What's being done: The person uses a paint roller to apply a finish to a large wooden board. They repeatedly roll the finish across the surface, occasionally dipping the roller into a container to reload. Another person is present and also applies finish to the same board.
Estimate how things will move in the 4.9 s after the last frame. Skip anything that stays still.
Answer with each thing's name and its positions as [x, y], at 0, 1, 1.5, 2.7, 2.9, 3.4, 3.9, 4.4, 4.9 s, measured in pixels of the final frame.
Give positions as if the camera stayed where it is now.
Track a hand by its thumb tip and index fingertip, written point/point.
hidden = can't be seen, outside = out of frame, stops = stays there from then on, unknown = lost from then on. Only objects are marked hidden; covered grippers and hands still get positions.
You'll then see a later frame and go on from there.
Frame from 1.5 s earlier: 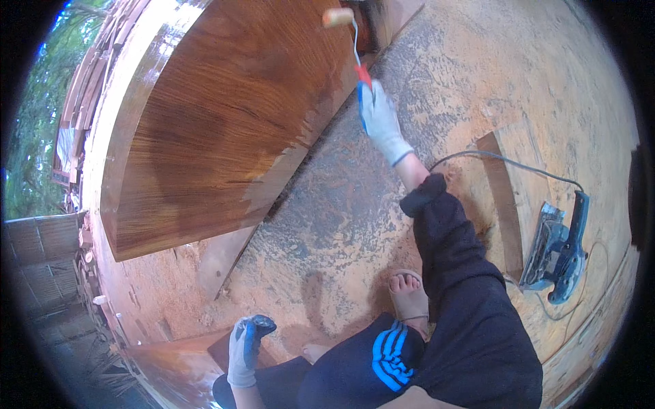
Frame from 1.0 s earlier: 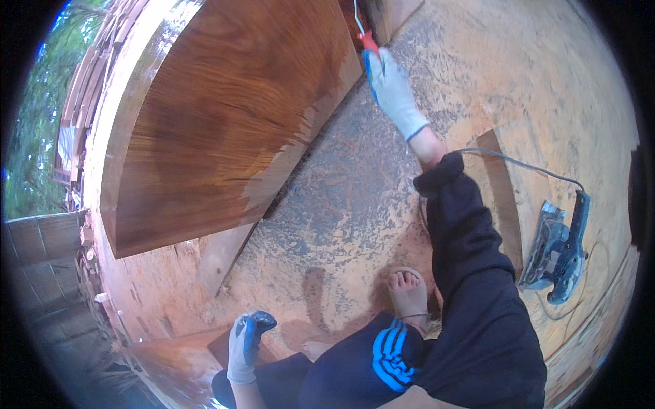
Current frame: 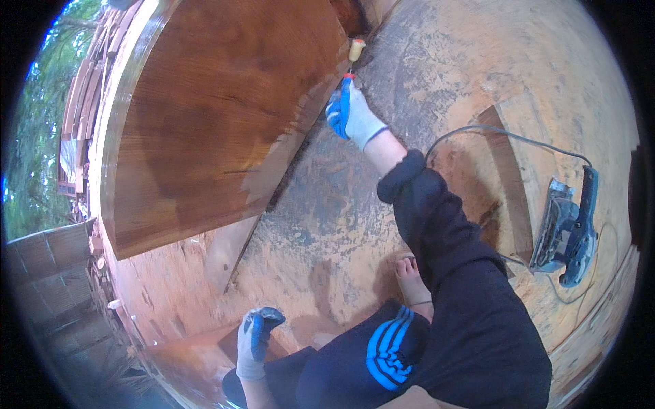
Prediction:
small paint roller with red handle: [351, 67] [348, 63] [355, 73] [355, 59] [326, 117] [312, 140] [331, 119] [309, 149] [321, 131]
right hand: [351, 75]/[343, 97] [352, 82]/[342, 102] [355, 89]/[348, 107] [356, 79]/[349, 99] [333, 134]/[329, 153] [318, 160]/[310, 181] [335, 135]/[326, 154] [315, 172]/[308, 189] [325, 161]/[324, 165]

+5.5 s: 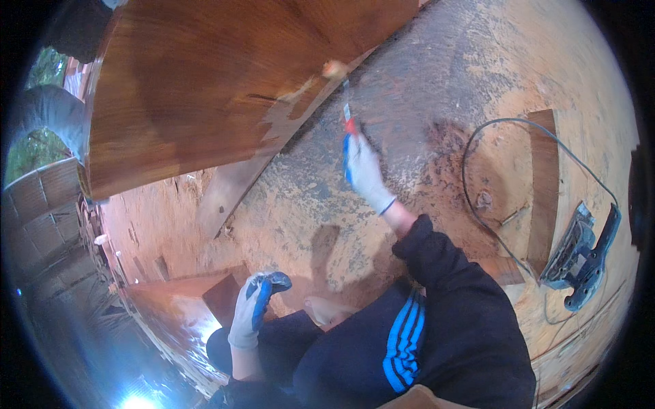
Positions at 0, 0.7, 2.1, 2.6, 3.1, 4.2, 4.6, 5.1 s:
small paint roller with red handle: [347, 106] [326, 119] [327, 133] [301, 129] [269, 164] [255, 176] [258, 153] [274, 135]
left hand: [263, 281]/[277, 281] [267, 294]/[280, 288] [266, 307]/[277, 296] [207, 357]/[207, 352] [232, 328]/[243, 317] [252, 321]/[263, 313] [255, 313]/[268, 306] [250, 310]/[264, 302]
right hand: [349, 139]/[347, 140] [341, 151]/[351, 145] [347, 157]/[351, 146] [334, 121]/[320, 102] [293, 150]/[278, 147] [271, 161]/[255, 160] [284, 146]/[269, 144] [300, 121]/[285, 122]

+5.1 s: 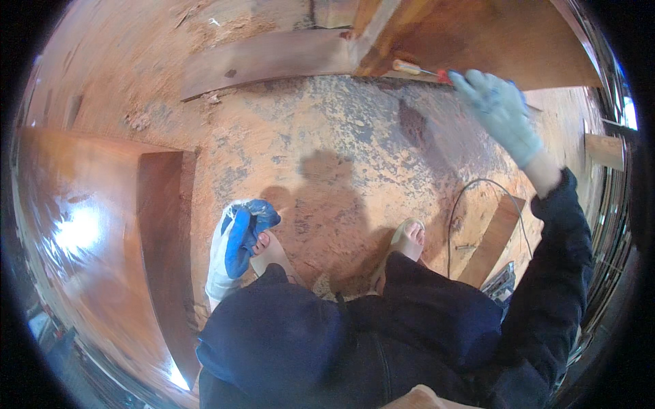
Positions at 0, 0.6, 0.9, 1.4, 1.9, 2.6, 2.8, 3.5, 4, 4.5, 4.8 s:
small paint roller with red handle: [428, 72] [409, 83] [426, 78] [482, 109] [401, 96] [421, 97] [432, 97] [450, 99] [400, 97] [392, 95] [440, 84]
left hand: [239, 210]/[261, 208] [249, 203]/[272, 202] [248, 200]/[273, 199] [250, 198]/[270, 198] [227, 193]/[244, 199] [240, 188]/[256, 193] [243, 188]/[258, 193] [253, 181]/[267, 187] [256, 184]/[271, 189] [256, 189]/[272, 192] [250, 182]/[265, 189]
right hand: [463, 89]/[454, 78] [429, 93]/[423, 83] [445, 93]/[445, 87] [500, 133]/[497, 133] [392, 112]/[372, 118] [409, 110]/[384, 119] [425, 110]/[400, 117] [447, 108]/[432, 118] [402, 115]/[375, 132] [393, 118]/[370, 133] [420, 103]/[397, 110]

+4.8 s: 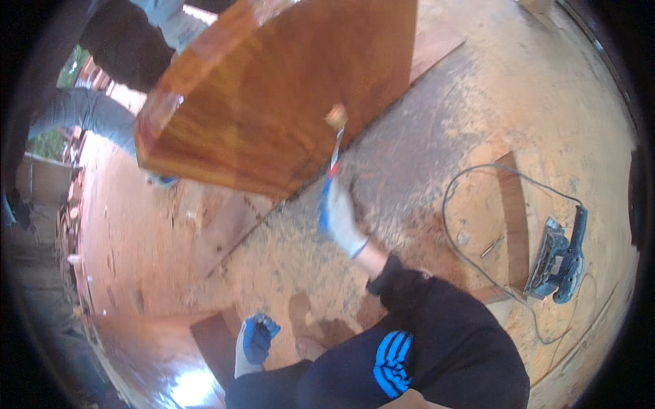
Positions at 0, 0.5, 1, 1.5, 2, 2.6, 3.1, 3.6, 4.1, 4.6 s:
small paint roller with red handle: [336, 153] [412, 54] [352, 11] [306, 166] [285, 199] [520, 110] hidden hidden hidden hidden
left hand: [247, 320]/[259, 320] [246, 312]/[257, 311] [255, 308]/[265, 300] [265, 333]/[274, 323] [266, 330]/[275, 321] [153, 284]/[156, 310] [125, 397]/[133, 404] [241, 140]/[249, 144] outside outside
right hand: [332, 185]/[323, 205] [414, 81]/[401, 97] [389, 64]/[392, 37] [344, 195]/[328, 176] [320, 186]/[298, 191] [529, 129]/[531, 122] unknown

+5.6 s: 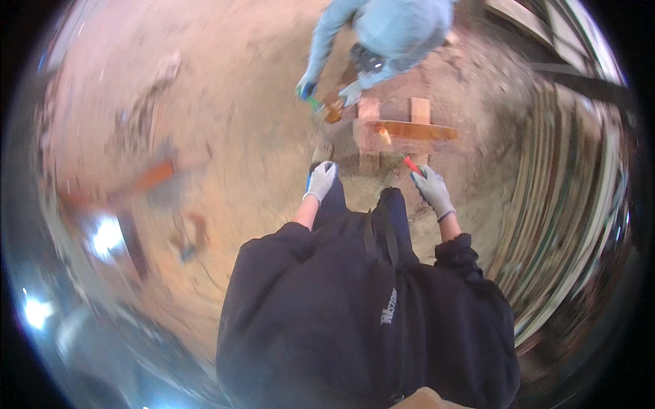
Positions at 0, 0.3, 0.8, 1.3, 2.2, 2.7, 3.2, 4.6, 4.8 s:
small paint roller with red handle: [403, 155] [365, 135] [334, 128] [345, 140] [363, 161] [389, 145] [375, 142] [444, 155] [414, 148]
left hand: [332, 169]/[330, 169] [370, 228]/[363, 229] [357, 245]/[357, 253] [348, 255]/[346, 261] [332, 236]/[332, 232] [336, 233]/[336, 230] [341, 234]/[341, 229] [348, 238]/[350, 233] [351, 236]/[353, 231]
right hand: [413, 174]/[419, 176] [380, 140]/[386, 137] [341, 132]/[342, 129] [340, 129]/[342, 126] [374, 178]/[371, 175] [390, 160]/[391, 156] [386, 157]/[391, 154] [445, 169]/[447, 167] [427, 164]/[425, 161]

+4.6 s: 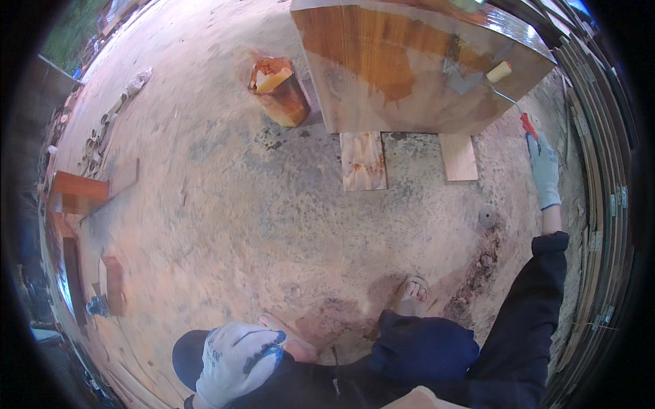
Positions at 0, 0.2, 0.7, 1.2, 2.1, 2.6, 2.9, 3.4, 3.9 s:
small paint roller with red handle: [515, 103] [453, 56] [560, 90] [517, 99] [533, 90] [524, 105] [510, 101] [504, 96] [470, 121]
left hand: [273, 356]/[279, 340] [284, 351]/[290, 335] [295, 342]/[303, 331] [300, 336]/[308, 327] [297, 326]/[308, 318] stops
right hand: [528, 136]/[530, 133] [496, 99]/[491, 91] [575, 128]/[576, 118] [528, 131]/[530, 132] [529, 117]/[512, 124] [521, 125]/[507, 133] [506, 131]/[493, 140] [498, 132]/[484, 141] [470, 149]/[459, 155]

